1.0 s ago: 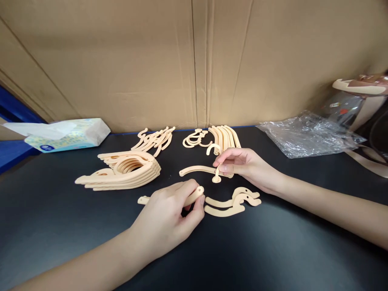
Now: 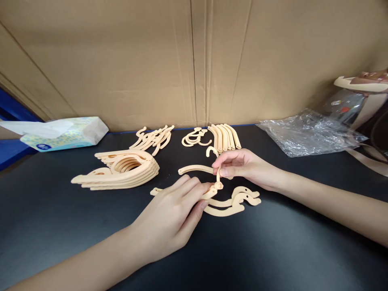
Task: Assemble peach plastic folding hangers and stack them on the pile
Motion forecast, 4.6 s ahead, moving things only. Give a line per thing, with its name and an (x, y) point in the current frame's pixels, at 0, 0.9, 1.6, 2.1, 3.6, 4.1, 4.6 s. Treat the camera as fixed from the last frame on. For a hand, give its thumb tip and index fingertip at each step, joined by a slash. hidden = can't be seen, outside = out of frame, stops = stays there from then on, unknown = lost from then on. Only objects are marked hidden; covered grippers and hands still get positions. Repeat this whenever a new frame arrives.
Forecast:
peach plastic hanger hook: (217, 159) (218, 160) (218, 161) (212, 174) (217, 161) stops
curved peach hanger arm: (187, 194) (186, 191) (182, 193) (176, 194) stops
left hand: (205, 202)/(214, 197) (204, 197)/(213, 188) (201, 198)/(216, 179) (197, 194)/(208, 186) (206, 198)/(212, 191) (205, 196)/(211, 188) (205, 197)/(209, 188)
right hand: (217, 173)/(212, 169) (217, 177)/(214, 176) (217, 177)/(215, 179) (211, 198)/(207, 200) (215, 180)/(214, 180) stops

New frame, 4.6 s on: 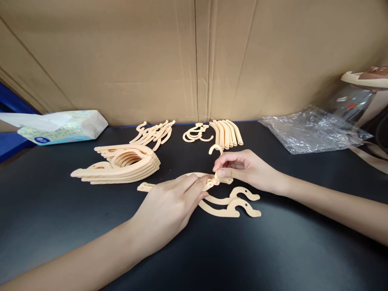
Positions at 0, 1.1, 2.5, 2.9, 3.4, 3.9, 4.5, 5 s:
peach plastic hanger hook: (221, 155) (218, 153) (220, 155) (221, 154) (222, 153) (211, 146) (195, 146) (191, 145)
curved peach hanger arm: (179, 189) (176, 189) (182, 186) (180, 188) (179, 189) (175, 192) (169, 205) (168, 205)
curved peach hanger arm: (202, 175) (202, 175) (202, 175) (202, 175) (202, 175) (202, 175) (213, 167) (213, 173)
left hand: (207, 192)/(211, 184) (204, 186)/(206, 177) (209, 193)/(207, 189) (208, 193)/(209, 185) (205, 192)/(207, 185) (196, 183)/(203, 175) (197, 175)/(202, 166) (193, 164)/(203, 165)
right hand: (215, 175)/(215, 174) (211, 176)/(214, 178) (215, 174)/(215, 176) (214, 174)/(216, 177) (215, 174)/(216, 176) (223, 167)/(219, 160) (219, 165)/(212, 171) (227, 157)/(219, 164)

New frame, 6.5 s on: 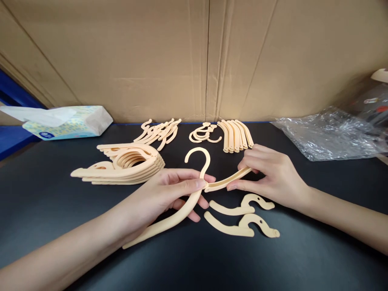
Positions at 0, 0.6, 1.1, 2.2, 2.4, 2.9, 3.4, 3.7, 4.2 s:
peach plastic hanger hook: (207, 156) (208, 157) (210, 155) (213, 156) (214, 156) (219, 160) stops
curved peach hanger arm: (170, 221) (175, 220) (178, 214) (182, 212) (182, 212) (162, 206) (162, 203) (163, 202) (167, 201)
curved peach hanger arm: (230, 180) (230, 189) (231, 190) (231, 190) (231, 190) (231, 192) (234, 182) (234, 176) (226, 170)
left hand: (208, 180)/(217, 184) (213, 185)/(217, 187) (211, 182)/(217, 192) (210, 185)/(211, 210) (210, 185)/(209, 212) (203, 198)/(209, 185) (210, 199)/(209, 184) (209, 197)/(209, 187) (211, 199)/(209, 194)
right hand: (227, 184)/(245, 177) (226, 193)/(254, 187) (225, 192)/(255, 189) (226, 192)/(258, 189) (226, 193)/(261, 188) (225, 195)/(257, 188) (226, 187)/(237, 170) (237, 172)/(242, 172) (231, 188)/(217, 179)

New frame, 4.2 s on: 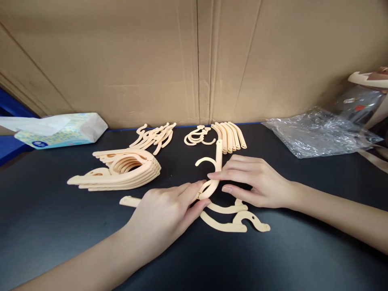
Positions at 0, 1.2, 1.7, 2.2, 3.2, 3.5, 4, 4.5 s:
peach plastic hanger hook: (213, 162) (217, 168) (218, 170) (219, 172) (221, 175) stops
curved peach hanger arm: (164, 204) (221, 182) (224, 184) (224, 185) (227, 188) stops
curved peach hanger arm: (218, 171) (216, 158) (218, 162) (218, 164) (220, 166) stops
notched peach hanger end piece: (236, 207) (236, 207) (236, 207) (236, 207) (236, 207) (236, 207) (236, 207) (224, 211)
left hand: (206, 199)/(204, 195) (193, 185)/(199, 183) (197, 189)/(207, 181) (196, 189)/(202, 188) (199, 192)/(205, 192) (201, 193)/(206, 194) (221, 240)/(236, 220) (216, 235)/(224, 230)
right hand: (224, 188)/(210, 180) (239, 163)/(227, 170) (237, 164)/(226, 171) (235, 164)/(228, 172) stops

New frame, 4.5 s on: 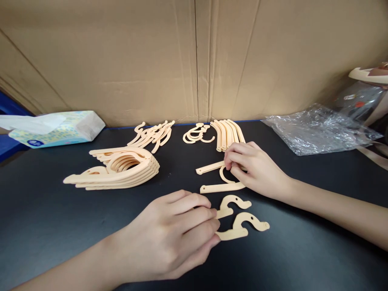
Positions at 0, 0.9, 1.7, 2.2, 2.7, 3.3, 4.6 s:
curved peach hanger arm: (227, 187) (227, 187) (227, 189) (228, 194) (227, 196) (226, 198) (224, 192)
notched peach hanger end piece: (223, 209) (211, 206) (189, 197) (183, 192) (183, 190) (180, 185) (178, 184)
left hand: (214, 233)/(223, 228) (210, 222)/(226, 214) (182, 187)/(199, 188) (199, 191)/(193, 189) (193, 188)/(191, 197) (194, 182)/(192, 183) (196, 188)/(194, 199)
right hand: (232, 162)/(230, 170) (234, 165)/(228, 173) (219, 196)/(223, 189) (221, 199)/(234, 194) (220, 208)/(234, 195) (222, 209)/(234, 196) (218, 197)/(231, 188)

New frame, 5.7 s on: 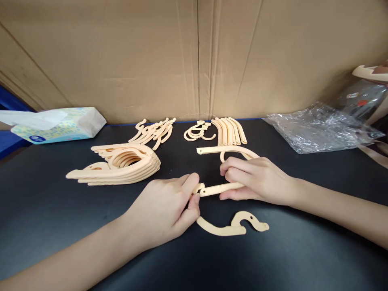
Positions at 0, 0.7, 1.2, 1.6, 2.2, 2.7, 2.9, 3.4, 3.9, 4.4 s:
peach plastic hanger hook: (222, 157) (223, 158) (222, 159) (222, 160) (222, 159) (219, 162) (215, 168) (213, 170) (213, 166) (216, 158)
curved peach hanger arm: (226, 188) (227, 191) (228, 192) (228, 194) (228, 194) stops
curved peach hanger arm: (224, 149) (225, 149) (224, 151) (225, 152) (224, 150) (222, 153) (216, 159) (213, 162) (214, 156) (219, 147)
notched peach hanger end piece: (191, 192) (195, 196) (196, 198) (196, 200) (195, 207) (186, 206) (181, 205) (170, 204) (175, 203) (180, 200)
left hand: (195, 193)/(190, 204) (212, 204)/(190, 206) (213, 205)/(188, 208) (208, 205)/(189, 210) (213, 208)/(191, 206) (208, 209)/(197, 212) (206, 209)/(195, 213) (206, 209)/(196, 211) (206, 211)/(199, 209) (186, 213)/(199, 215)
right hand: (221, 196)/(233, 184) (223, 200)/(237, 187) (222, 200)/(240, 192) (223, 200)/(240, 193) (222, 202)/(240, 193) (222, 207)/(240, 194) (223, 205)/(239, 193) (223, 172)/(223, 172) (223, 168)/(218, 166) (226, 161)/(220, 158)

